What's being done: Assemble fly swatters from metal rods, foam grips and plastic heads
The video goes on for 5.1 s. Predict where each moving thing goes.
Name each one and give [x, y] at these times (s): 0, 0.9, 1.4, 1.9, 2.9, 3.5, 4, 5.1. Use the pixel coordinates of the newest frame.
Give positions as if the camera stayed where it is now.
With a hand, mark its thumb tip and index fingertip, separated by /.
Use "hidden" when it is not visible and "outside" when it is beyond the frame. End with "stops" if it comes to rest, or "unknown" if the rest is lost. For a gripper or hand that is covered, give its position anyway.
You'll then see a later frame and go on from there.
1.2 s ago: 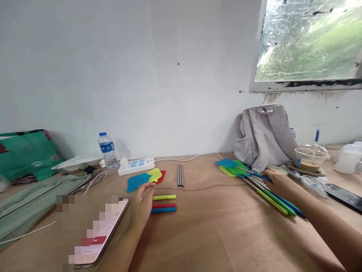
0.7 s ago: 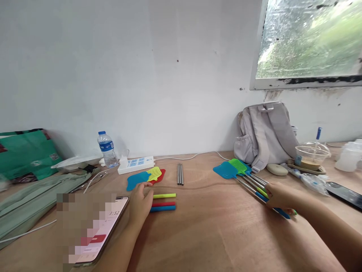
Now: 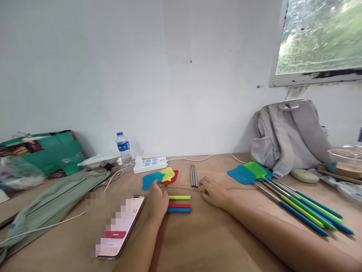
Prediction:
blue plastic swatter head: [152, 179] [158, 179] [166, 171] [215, 200] [217, 236] [220, 246] [219, 247] [273, 200]
metal rod: [196, 175] [204, 180] [216, 199] [253, 205] [244, 198] [244, 204] [243, 204] [236, 228]
left hand: [160, 190]/[156, 180] [160, 187]/[160, 179] [159, 180]/[160, 173] [200, 198]/[194, 190] [219, 222]/[216, 216] [222, 227]/[218, 223] [221, 226]/[216, 225] [183, 210]/[187, 211]
right hand: [206, 193]/[200, 188] [208, 194]/[203, 196] [226, 219]/[220, 221] [251, 211]/[246, 205] [260, 181]/[262, 183] [254, 185]/[253, 187] [248, 189]/[249, 192] [244, 224]/[226, 222]

